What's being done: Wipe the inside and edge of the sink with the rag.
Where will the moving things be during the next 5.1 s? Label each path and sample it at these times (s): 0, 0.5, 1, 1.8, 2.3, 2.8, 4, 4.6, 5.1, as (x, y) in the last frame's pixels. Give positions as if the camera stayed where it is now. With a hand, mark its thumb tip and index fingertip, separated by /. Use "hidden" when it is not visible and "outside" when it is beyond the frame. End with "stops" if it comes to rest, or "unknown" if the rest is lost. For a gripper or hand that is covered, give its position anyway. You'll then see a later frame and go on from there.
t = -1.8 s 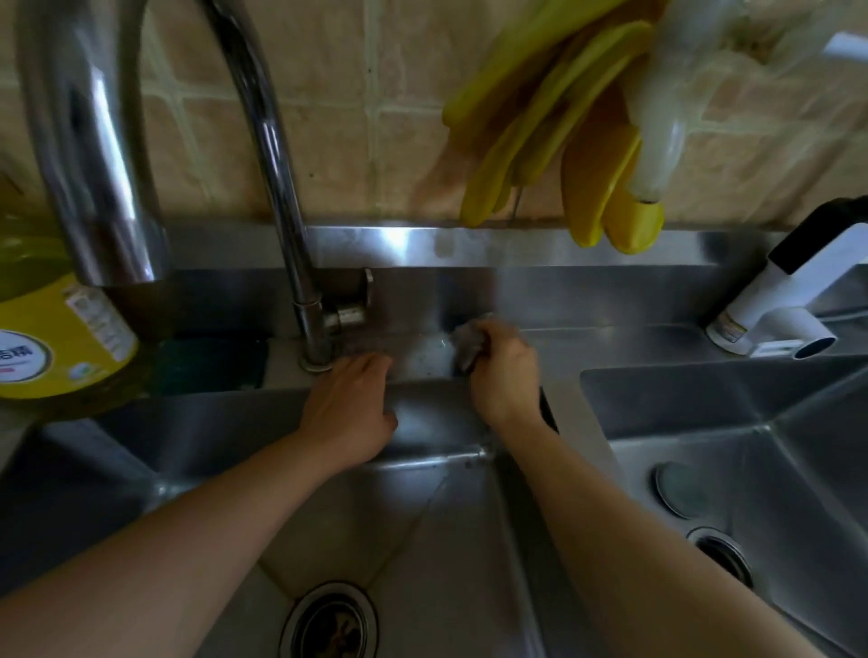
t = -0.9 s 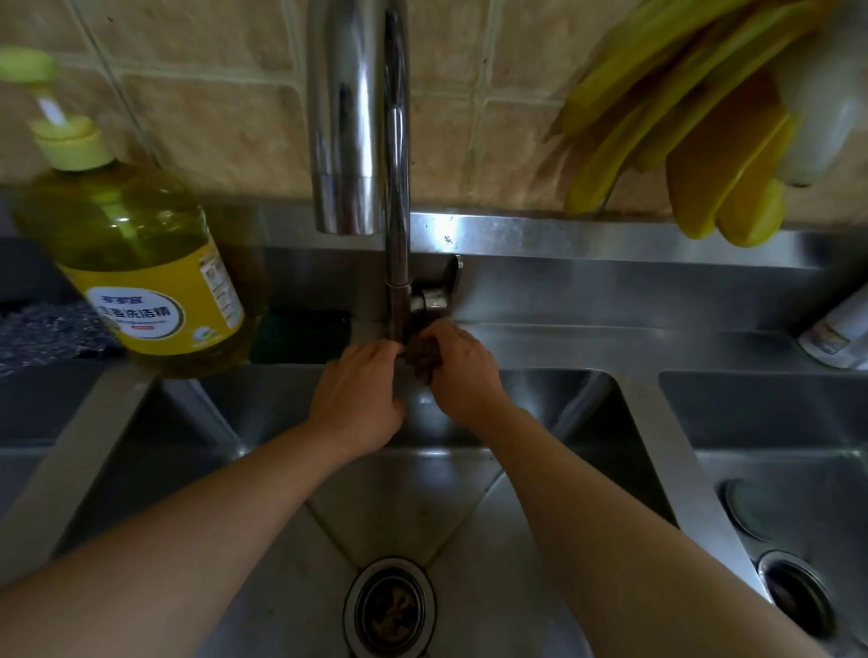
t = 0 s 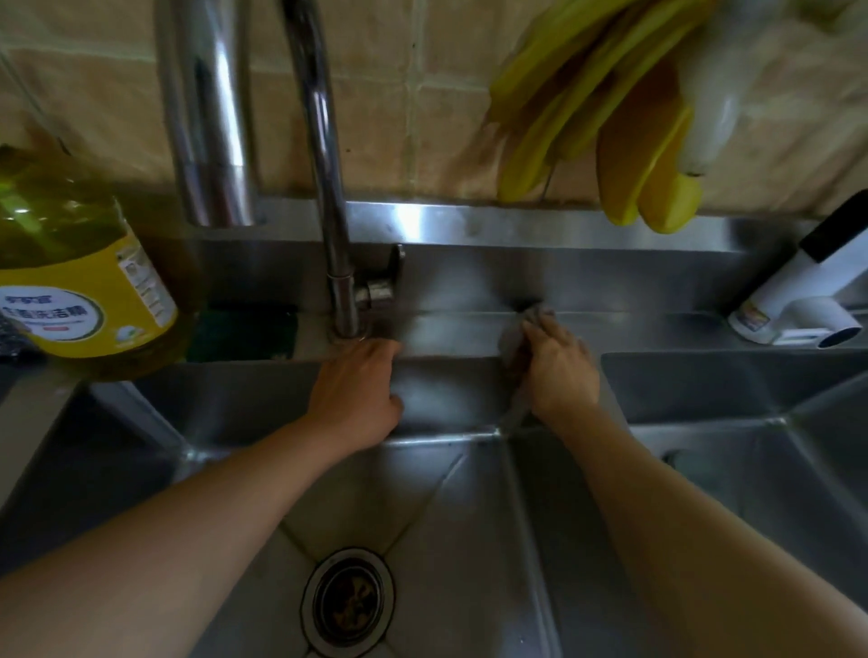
gray-brown rag: (518, 343) (561, 353) (590, 403) outside outside outside outside outside outside
left hand: (399, 389)/(400, 343) (488, 391)/(489, 345) (528, 445)/(530, 386) outside outside outside outside outside outside
right hand: (533, 352)/(522, 313) (553, 362)/(571, 338) (584, 423)/(609, 381) outside outside outside outside outside outside

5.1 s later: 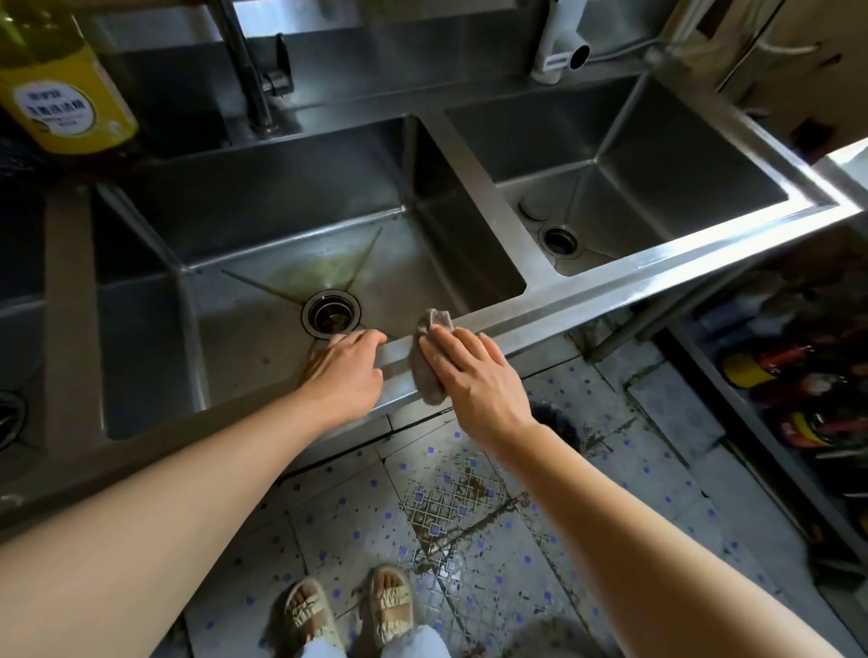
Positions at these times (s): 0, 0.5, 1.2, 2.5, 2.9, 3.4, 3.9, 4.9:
gray-brown rag: (429, 358) (474, 333) (225, 430) (37, 476) outside (5, 524) outside outside
left hand: (376, 361)/(384, 329) (349, 359)/(364, 325) (122, 442)/(146, 394) outside outside outside outside outside
right hand: (450, 386)/(428, 341) (485, 367)/(471, 317) (226, 479)/(234, 436) (41, 521)/(27, 439) outside (66, 575)/(11, 515) outside outside

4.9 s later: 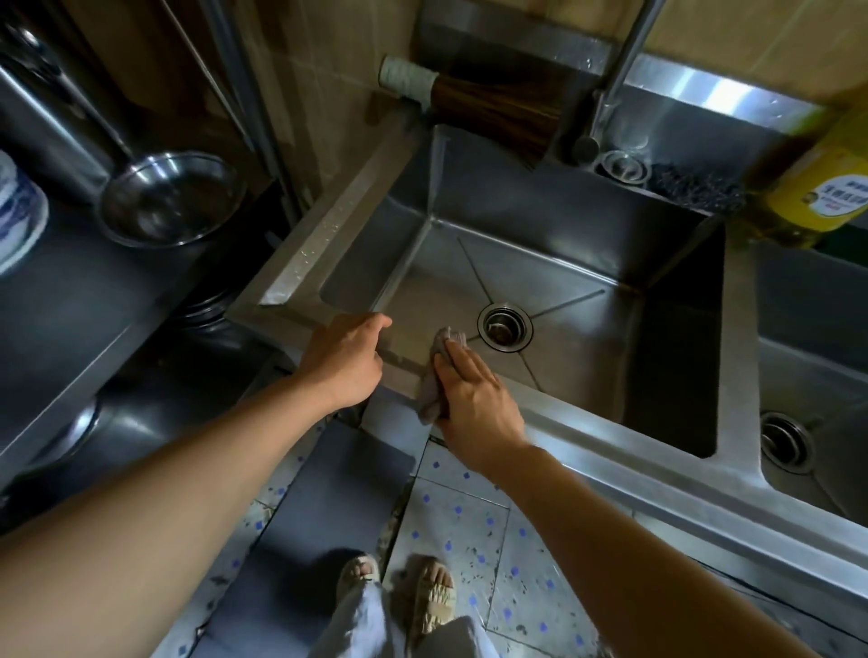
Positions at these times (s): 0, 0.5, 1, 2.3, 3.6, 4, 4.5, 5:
gray-brown rag: (437, 376) (358, 341) (300, 314) (277, 266) (368, 164) (389, 127) (400, 130) (439, 152)
left hand: (373, 345)/(386, 311) (307, 300)/(327, 263) (242, 267)/(269, 235) (242, 226)/(265, 198) (335, 134)/(354, 110) (356, 112)/(376, 91) (387, 81)/(402, 58) (416, 91)/(429, 52)
right hand: (433, 412)/(433, 335) (344, 362)/(354, 301) (275, 338)/(296, 271) (261, 265)/(307, 237) (359, 170)/(381, 146) (388, 124)/(398, 118) (404, 133)/(405, 117) (436, 165)/(438, 137)

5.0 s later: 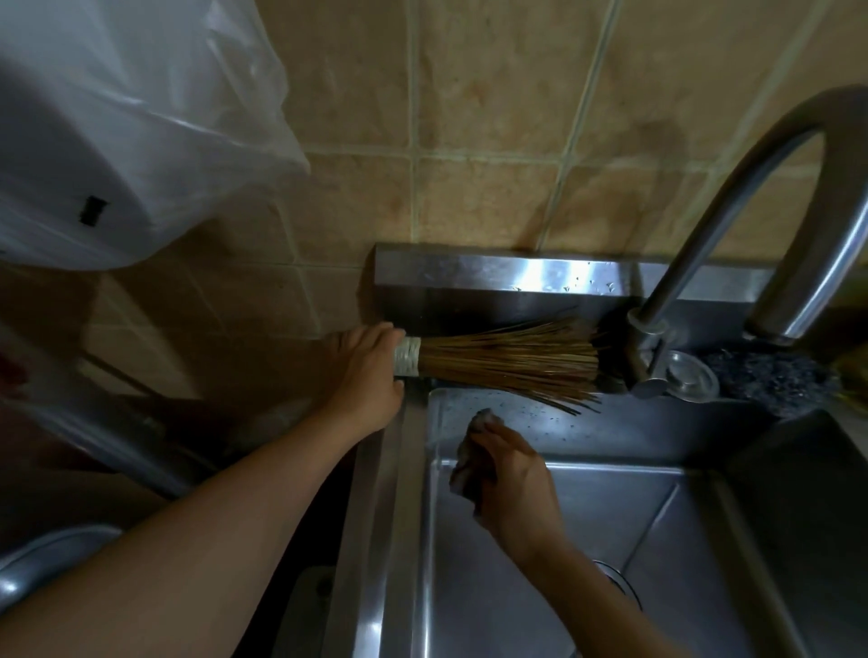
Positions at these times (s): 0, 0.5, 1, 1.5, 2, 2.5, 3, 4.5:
gray-brown rag: (471, 460) (484, 476) (514, 464) (443, 400) (415, 366) (387, 353) (419, 362) (488, 372)
bamboo pot brush with white handle: (468, 360) (466, 366) (449, 438) (437, 473) (431, 451) (426, 434) (423, 436) (452, 453)
left hand: (403, 375)/(404, 320) (414, 382)/(422, 338) (396, 457)/(406, 403) (388, 478)/(399, 428) (386, 460)/(396, 407) (387, 441)/(396, 388) (386, 449)/(395, 399) (415, 461)/(429, 414)
right hand: (472, 481)/(460, 438) (482, 523)/(476, 452) (498, 502)/(512, 424) (453, 404)/(437, 371) (429, 370)/(417, 332) (385, 380)/(371, 343) (436, 382)/(417, 362) (498, 390)/(493, 360)

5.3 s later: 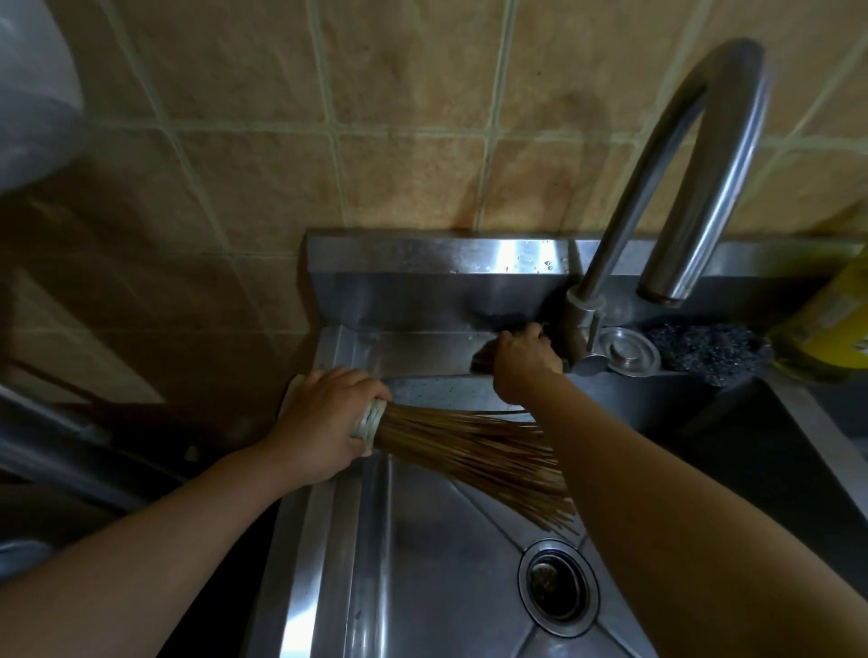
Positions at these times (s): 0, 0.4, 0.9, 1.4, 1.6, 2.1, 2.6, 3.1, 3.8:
gray-brown rag: (487, 357) (490, 367) (478, 361) (476, 355) (415, 361) (327, 356) (344, 415) (338, 358) (496, 363)
bamboo pot brush with white handle: (427, 437) (428, 439) (410, 441) (410, 441) (387, 439) (344, 445) (343, 474) (344, 443) (386, 438)
left hand: (380, 441)/(398, 396) (380, 447)/(398, 398) (364, 449)/(380, 400) (361, 449)/(378, 401) (342, 451)/(357, 400) (301, 465)/(316, 406) (290, 495)/(306, 436) (298, 464)/(308, 409) (331, 454)/(344, 403)
right hand: (504, 374)/(507, 339) (504, 370)/(513, 340) (494, 382)/(498, 345) (483, 375)/(495, 331) (417, 382)/(420, 340) (337, 355)/(322, 318) (362, 420)/(323, 412) (346, 373)/(328, 341) (511, 371)/(508, 343)

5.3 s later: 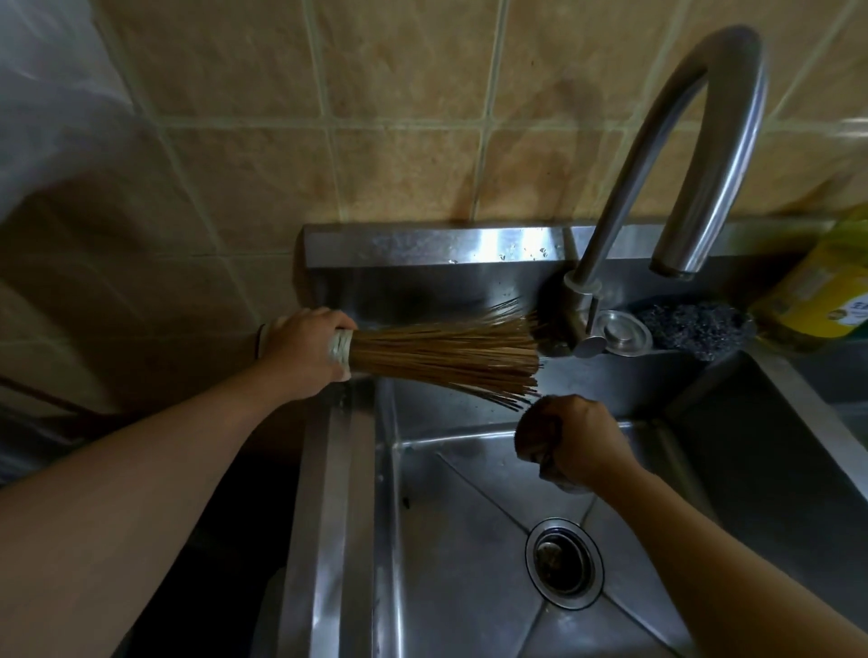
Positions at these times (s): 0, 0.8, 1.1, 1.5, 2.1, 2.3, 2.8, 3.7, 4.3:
gray-brown rag: (538, 441) (540, 448) (538, 452) (534, 452) (530, 450) (533, 454) (632, 457) (700, 411) (701, 425)
bamboo pot brush with white handle: (401, 353) (407, 332) stops
round metal drain cover: (621, 332) (621, 332) (621, 332) (621, 332) (621, 332) (621, 332) (621, 332) (643, 330) (657, 373)
left hand: (352, 374)/(356, 328) (367, 352)/(363, 310) (373, 349)/(361, 306) (363, 346)/(355, 308) (376, 349)/(366, 294) (378, 354)/(364, 293) (479, 383)/(466, 313) (643, 362)/(623, 318) (657, 400)/(641, 355)
right hand: (545, 468)/(526, 430) (540, 472)/(524, 441) (542, 481)/(526, 440) (538, 478)/(522, 440) (539, 469)/(524, 435) (538, 474)/(524, 433) (639, 483)/(622, 425) (713, 417)/(689, 391) (712, 443)/(686, 407)

